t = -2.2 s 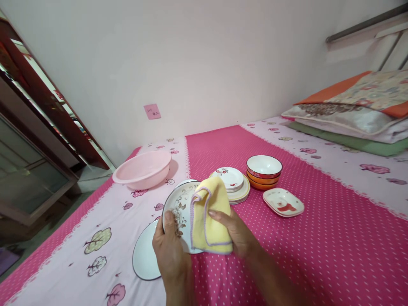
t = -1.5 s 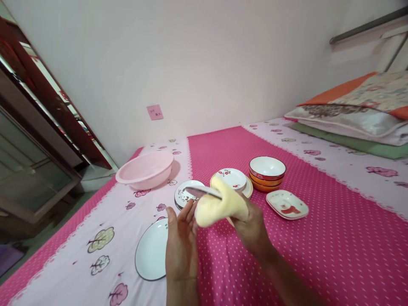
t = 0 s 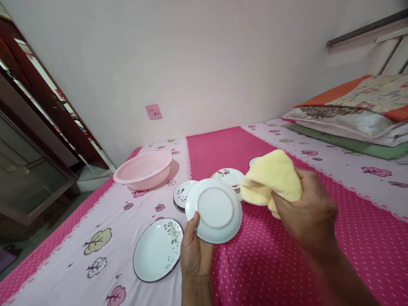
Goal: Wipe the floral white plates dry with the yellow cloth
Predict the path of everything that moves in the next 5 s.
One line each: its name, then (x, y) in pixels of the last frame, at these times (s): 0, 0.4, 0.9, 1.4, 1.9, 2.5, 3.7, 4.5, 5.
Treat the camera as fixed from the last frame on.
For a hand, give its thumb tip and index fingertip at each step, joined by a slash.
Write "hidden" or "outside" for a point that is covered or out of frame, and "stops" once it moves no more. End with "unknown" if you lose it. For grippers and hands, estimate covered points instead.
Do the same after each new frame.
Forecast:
white floral plate with dark rim: (214, 210) (213, 211) (222, 211) (217, 203) (210, 209) (225, 199) (200, 209) (225, 226) (223, 225)
yellow cloth with purple trim: (271, 180) (227, 214) (229, 213) (222, 214) (234, 221) (223, 220) (207, 225) (239, 213) (244, 220)
left hand: (196, 213)/(196, 200) (200, 208)/(204, 197) (201, 207)/(209, 194) (201, 210)/(204, 198) (189, 210)/(197, 196) (213, 220)/(209, 209) (179, 221)/(184, 204) (202, 208)/(212, 199) (197, 208)/(209, 200)
right hand: (276, 187)/(284, 170) (223, 220)/(224, 182) (226, 205)/(219, 188) (207, 231)/(193, 206) (231, 201)/(224, 186) (208, 240)/(190, 217) (190, 253)/(184, 248) (228, 201)/(221, 187) (234, 191)/(231, 183)

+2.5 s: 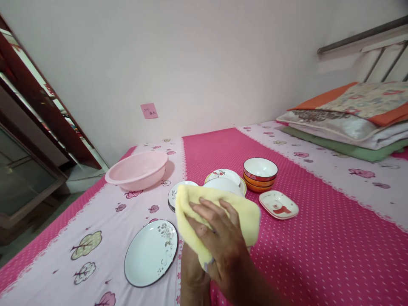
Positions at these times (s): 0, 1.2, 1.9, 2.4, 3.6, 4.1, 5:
white floral plate with dark rim: (220, 200) (194, 210) (219, 227) (217, 226) (189, 208) (202, 211) (198, 212)
yellow cloth with purple trim: (217, 221) (201, 227) (233, 214) (238, 221) (206, 242) (245, 218) (245, 224)
left hand: (207, 222)/(204, 210) (173, 222)/(178, 206) (197, 209)/(207, 200) (191, 209)/(204, 201) (180, 216)/(182, 214) (174, 208)/(189, 194) (169, 211)/(184, 197)
right hand: (201, 242)/(183, 219) (184, 255)/(178, 250) (223, 202)/(215, 188) (228, 192)/(226, 184) (209, 256)/(200, 248) (239, 193)/(242, 187) (233, 240)/(223, 241)

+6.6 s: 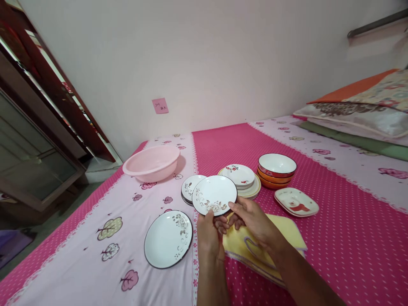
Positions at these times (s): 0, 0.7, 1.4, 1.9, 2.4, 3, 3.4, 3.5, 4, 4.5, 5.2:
white floral plate with dark rim: (214, 196) (199, 188) (197, 188) (197, 187) stops
white floral plate with dark rim: (168, 239) (168, 239) (168, 239) (168, 239) (168, 239) (184, 223) (232, 199) (230, 201) (200, 201) (203, 201) (205, 201)
left hand: (217, 206)/(217, 209) (207, 208)/(211, 209) (209, 207)/(211, 203) (211, 208)/(214, 204) (220, 205)/(239, 210) (167, 209)/(178, 201) (209, 197)/(209, 191) (219, 199)/(219, 192) (201, 205)/(192, 194) (203, 205)/(192, 194) (199, 204)/(195, 194)
right hand: (226, 203)/(224, 202) (210, 193)/(211, 196) (210, 192)/(210, 196) (209, 190)/(209, 194) (213, 214)/(208, 211) (202, 216)/(203, 217) (249, 203)/(251, 212) (248, 204)/(247, 212) (268, 234)/(261, 237) (267, 257)/(255, 251) (249, 242)/(236, 234)

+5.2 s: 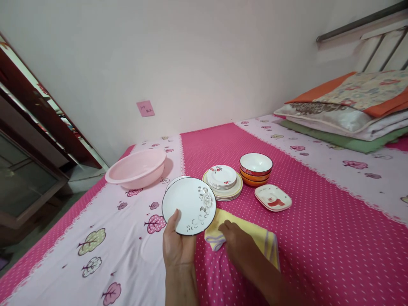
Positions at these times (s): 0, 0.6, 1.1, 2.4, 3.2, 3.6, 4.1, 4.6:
white floral plate with dark rim: (189, 206) (226, 211) (236, 210) (244, 245) (232, 233) (212, 209) (233, 241) (217, 219)
yellow cloth with purple trim: (242, 239) (245, 216) (231, 232) (253, 229) (248, 223) (230, 207) (247, 228) (231, 211)
left hand: (180, 209)/(178, 200) (208, 203)/(219, 196) (207, 205)/(224, 201) (239, 225)/(242, 217) (215, 209)/(213, 205) (194, 207)/(191, 203) (222, 213)/(221, 208) (199, 203)/(196, 197)
right hand: (230, 242)/(219, 235) (246, 195)/(245, 190) (225, 229)/(225, 233) (241, 226)/(231, 194) (243, 217)/(235, 200) (227, 204)/(221, 200) (244, 219)/(234, 210) (232, 208)/(225, 201)

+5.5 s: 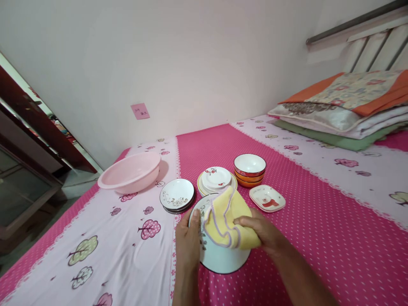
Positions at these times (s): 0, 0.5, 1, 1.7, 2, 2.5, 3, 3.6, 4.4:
white floral plate with dark rim: (219, 234) (196, 215) (213, 220) (212, 215) (227, 221) (208, 218) (226, 226) (211, 220) (213, 221)
yellow cloth with purple trim: (231, 219) (211, 221) (226, 214) (232, 203) (226, 202) (219, 232) (222, 208) (228, 229) (221, 240)
left hand: (200, 207)/(202, 206) (179, 213)/(183, 211) (192, 206)/(200, 199) (194, 210)/(193, 201) (210, 208)/(210, 201) (189, 210)/(193, 202) (209, 207)/(212, 201) (192, 209)/(197, 202) (193, 210)/(200, 204)
right hand: (235, 220)/(229, 216) (208, 224)/(201, 221) (229, 211)/(224, 208) (240, 207)/(241, 190) (230, 214)/(226, 194) (235, 242)/(216, 237) (227, 217)/(220, 200) (236, 230)/(225, 232) (232, 247)/(220, 252)

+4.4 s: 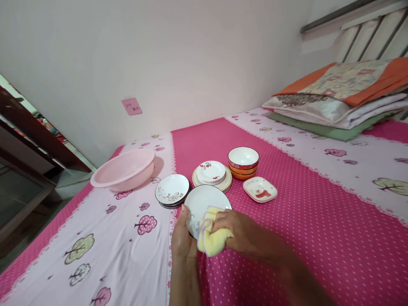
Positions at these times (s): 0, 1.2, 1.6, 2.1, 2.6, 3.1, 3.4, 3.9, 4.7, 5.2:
white floral plate with dark rim: (207, 214) (206, 223) (215, 218) (187, 205) (177, 198) (172, 191) stops
yellow cloth with purple trim: (214, 231) (245, 243) (250, 230) (240, 237) (236, 239) (236, 240) (236, 240) (229, 226) (177, 191) (174, 186)
left hand: (187, 204)/(195, 198) (183, 204)/(188, 202) (199, 215)/(202, 211) (179, 211)/(178, 217) (169, 207)/(170, 210) (169, 202)/(171, 202) (173, 204)/(170, 204) (176, 202)/(181, 203) (174, 195)/(170, 192) (163, 185)/(158, 186)
right hand: (225, 238)/(213, 243) (227, 214)/(226, 216) (233, 207)/(234, 209) (227, 217)/(237, 221) (223, 221)/(231, 224) (223, 221)/(232, 225) (223, 221)/(231, 225) (226, 204)/(221, 208) (217, 223)/(225, 226) (218, 227)/(224, 229)

